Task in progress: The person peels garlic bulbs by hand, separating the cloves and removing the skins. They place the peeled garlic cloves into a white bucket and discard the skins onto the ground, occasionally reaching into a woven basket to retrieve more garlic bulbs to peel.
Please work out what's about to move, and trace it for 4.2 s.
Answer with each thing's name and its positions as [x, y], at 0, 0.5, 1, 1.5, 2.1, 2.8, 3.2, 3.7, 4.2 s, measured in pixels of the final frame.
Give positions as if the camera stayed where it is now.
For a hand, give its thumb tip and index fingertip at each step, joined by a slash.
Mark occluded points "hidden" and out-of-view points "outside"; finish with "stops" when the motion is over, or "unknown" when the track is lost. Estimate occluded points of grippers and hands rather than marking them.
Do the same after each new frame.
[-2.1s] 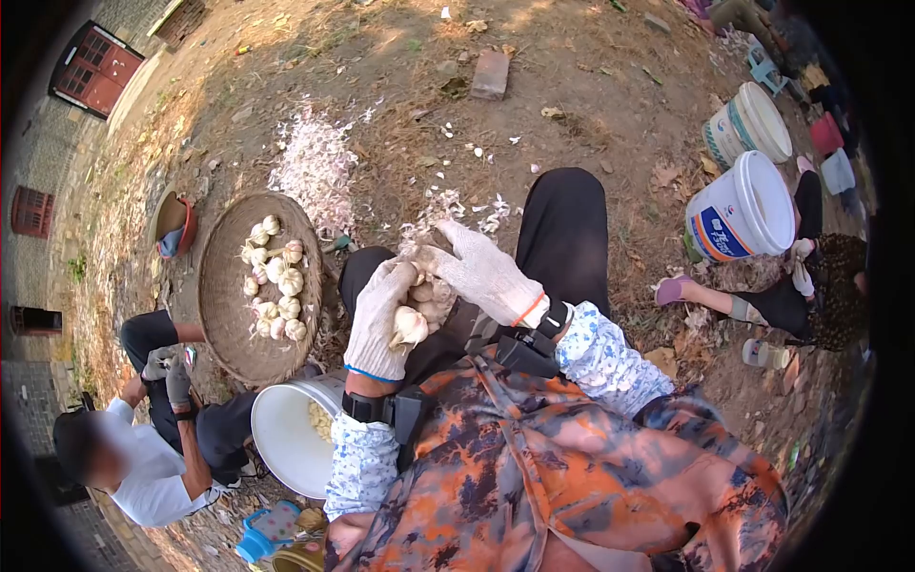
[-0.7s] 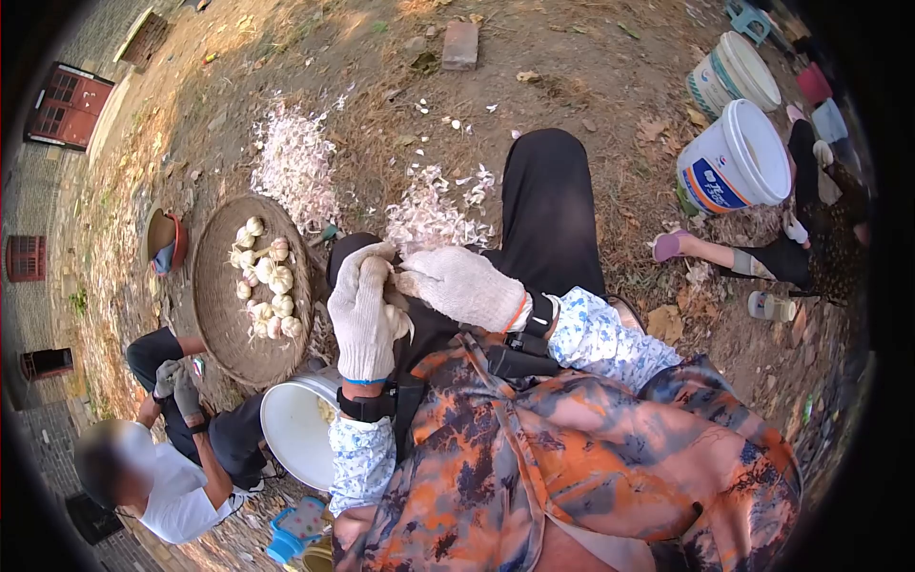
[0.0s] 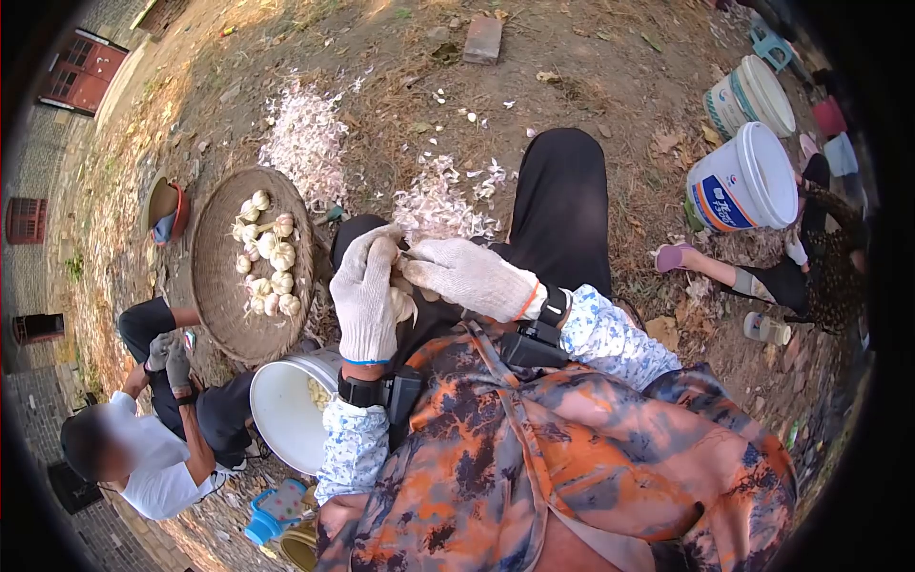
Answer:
garlic bulb: [402, 305] [403, 310] [389, 322] [380, 323] [393, 317] [391, 318] [401, 317] [397, 306] [390, 310]
small metal knife: [407, 255] [409, 260] [411, 265] [413, 270] [422, 234] [433, 234] [445, 215] [447, 224] hidden
left hand: [384, 241]/[392, 233] [393, 248]/[409, 251] [388, 257]/[413, 263] [374, 255]/[410, 259] [389, 251]/[402, 235] [390, 252]/[408, 235] [405, 244]/[417, 225] [389, 240]/[413, 228] [380, 240]/[401, 229]
right hand: [409, 271]/[417, 282] [414, 275]/[423, 291] [418, 290]/[425, 301] [428, 269]/[425, 293] [417, 263]/[415, 255] [419, 264]/[422, 267] [429, 236]/[431, 246] [425, 246]/[416, 248] [438, 257]/[430, 221]

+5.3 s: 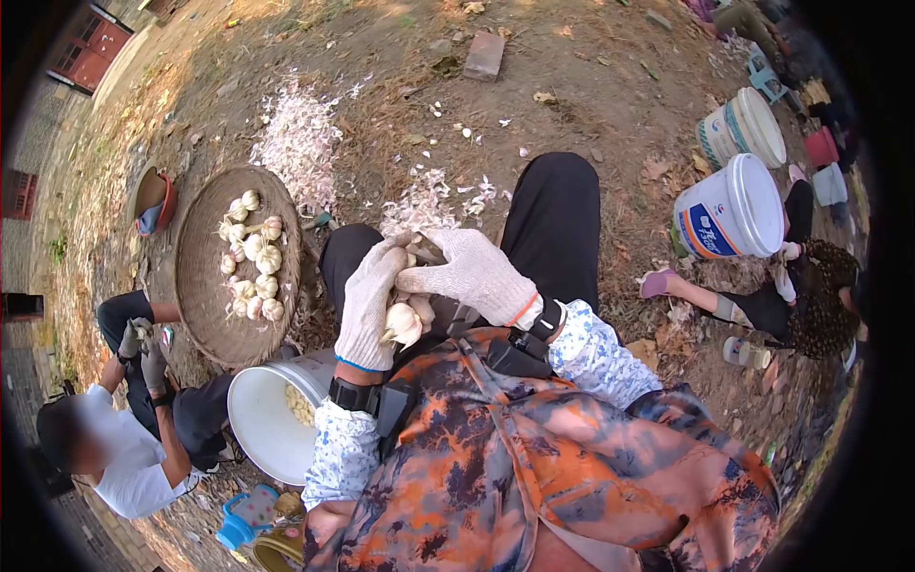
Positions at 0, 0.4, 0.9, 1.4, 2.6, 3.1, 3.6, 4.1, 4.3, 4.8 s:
garlic bulb: [403, 323] [406, 321] [382, 300] hidden [403, 293] [416, 293] [411, 287] [391, 287] [381, 295] [382, 306]
left hand: [394, 251]/[415, 243] [405, 248]/[416, 248] [362, 249]/[384, 252] [390, 229]/[403, 243] [395, 234]/[417, 241] [423, 231]/[435, 231] [400, 230]/[421, 224] [388, 239]/[396, 225] [385, 245]/[385, 230] [388, 260]/[391, 237]
right hand: [406, 278]/[418, 260] [415, 277]/[424, 270] [404, 305]/[405, 258] [409, 292]/[418, 275] [457, 227]/[447, 234] [447, 232]/[459, 230] [435, 239]/[436, 238] [422, 257]/[429, 247] [432, 243]/[440, 219] [418, 275]/[421, 278]

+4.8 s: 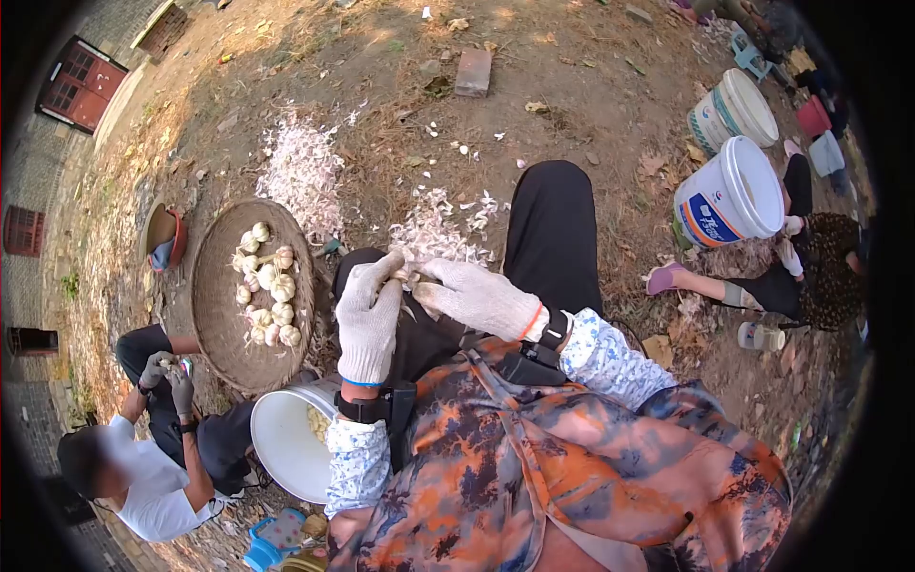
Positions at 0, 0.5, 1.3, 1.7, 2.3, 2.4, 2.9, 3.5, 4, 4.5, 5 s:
garlic bulb: [392, 322] [394, 332] [409, 313] [410, 316] [411, 320] [400, 316] hidden hidden [421, 278] [430, 260] [439, 264]
handful of peeled garlic cloves: hidden hidden hidden hidden hidden hidden hidden hidden [403, 298] [377, 287] [403, 290]
left hand: [394, 279]/[395, 257] [403, 290]/[413, 273] [408, 263]/[414, 266] [415, 266]/[421, 261] [406, 266]/[428, 274] [389, 262]/[415, 271] [388, 258]/[411, 266] [398, 262]/[416, 260] [378, 254]/[410, 249] [345, 266]/[376, 253] [381, 263]/[405, 262]
right hand: [423, 290]/[427, 293] [418, 292]/[430, 307] [431, 283]/[438, 289] [447, 287]/[445, 295] [438, 285]/[435, 288] [444, 272]/[440, 280] [421, 316]/[412, 291] [414, 309]/[406, 286] [437, 249]/[435, 253] [450, 236]/[440, 241] [446, 247]/[444, 246]

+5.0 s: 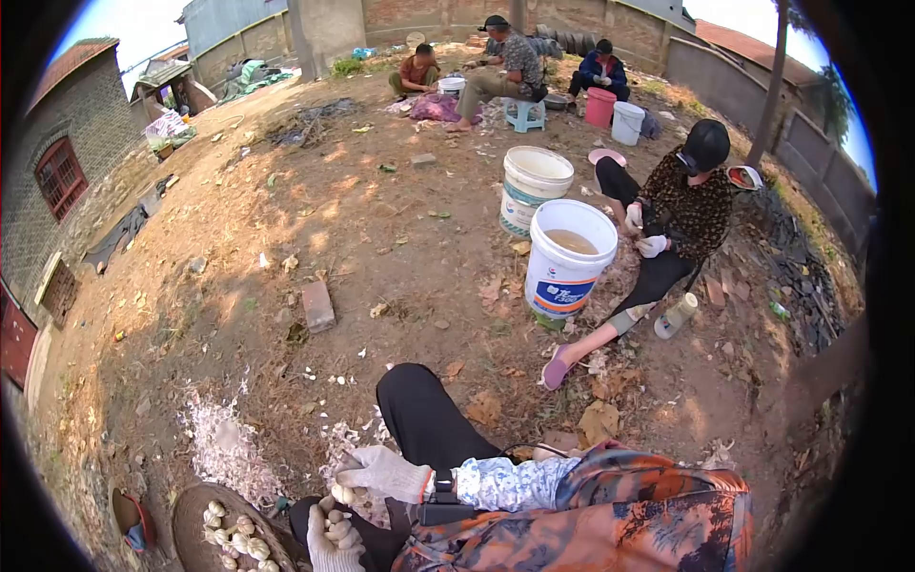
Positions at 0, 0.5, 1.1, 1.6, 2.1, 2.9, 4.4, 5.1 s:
garlic bulb: [343, 492] [343, 501] [339, 512] [336, 517] [321, 540] [320, 534] [346, 496] [345, 511]
small metal knife: hidden hidden hidden [340, 487] [321, 513] [324, 490] hidden hidden
handful of peeled garlic cloves: [336, 518] [334, 528] [336, 542] hidden hidden hidden hidden hidden
left hand: [309, 506]/[325, 498] [311, 512]/[333, 517] [314, 531]/[322, 519] outside [298, 537]/[315, 521] [297, 519]/[319, 519] [325, 464]/[338, 458] [325, 483]/[337, 479]
right hand: [339, 479]/[341, 478] [341, 489]/[355, 483] [332, 495]/[332, 496] [330, 501]/[333, 504] [317, 532]/[315, 525] [315, 505]/[320, 511] [345, 454]/[347, 465] [340, 477]/[329, 463]

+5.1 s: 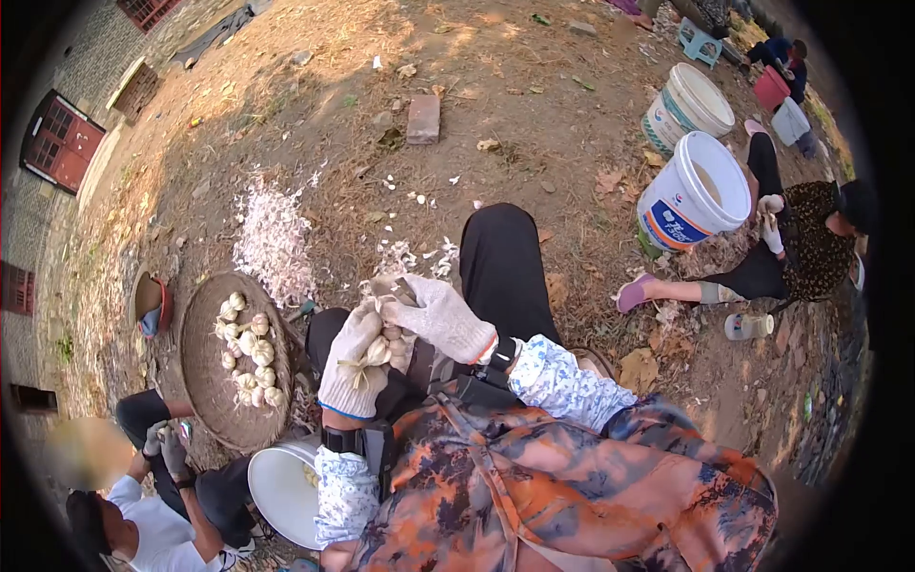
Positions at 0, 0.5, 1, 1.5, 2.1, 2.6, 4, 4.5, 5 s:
garlic bulb: [376, 352] [340, 362] [342, 381] [338, 381] [344, 382] [350, 383] [336, 369] [350, 358] [362, 364]
small metal knife: hidden hidden hidden hidden hidden hidden [392, 310] [360, 345] [365, 338]
left hand: [368, 311]/[383, 310] [325, 322]/[349, 321] [340, 341]/[347, 353] [342, 351]/[352, 333] [352, 353]/[348, 332] [351, 357]/[345, 333] [318, 333]/[342, 329] [327, 324]/[343, 324] [343, 329]/[358, 336]
right hand: [389, 309]/[381, 287] [375, 336]/[372, 316] [363, 366]/[374, 357] [358, 363]/[369, 367] [362, 359]/[377, 353] [361, 338]/[374, 350] [384, 319]/[392, 315] [357, 365]/[354, 341] [363, 356]/[371, 344]

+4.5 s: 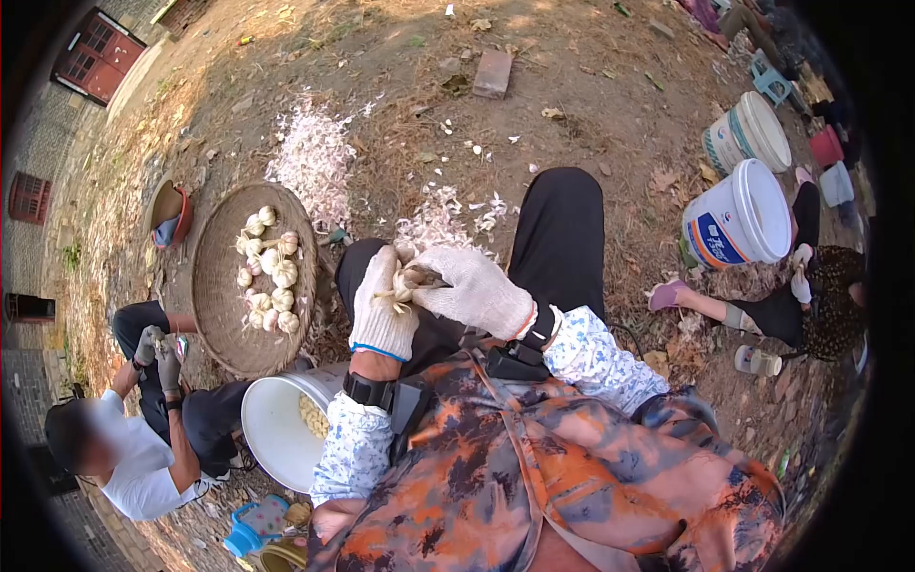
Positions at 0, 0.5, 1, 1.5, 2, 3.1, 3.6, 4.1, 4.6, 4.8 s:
garlic bulb: [402, 290] [415, 298] [418, 296] [416, 306] [399, 309] [393, 315] [402, 311] [397, 313] [405, 300] [408, 298]
small metal knife: [420, 276] [427, 269] [434, 263] [456, 244] hidden hidden hidden [458, 245] hidden hidden
left hand: [381, 248]/[398, 252] [402, 256]/[418, 267] [399, 254]/[419, 257] [412, 261]/[429, 263] [396, 264]/[415, 262] [395, 269]/[410, 268] [405, 266]/[422, 266] [394, 267]/[415, 268] [383, 258]/[404, 258] [387, 257]/[406, 260]
right hand: [413, 298]/[414, 272] [421, 289]/[428, 278] [431, 279]/[431, 266] [439, 266]/[435, 252] [429, 286]/[434, 279] [426, 282]/[431, 287] [430, 274]/[431, 277] [444, 261]/[442, 266] [408, 306]/[411, 281] [412, 306]/[413, 282]

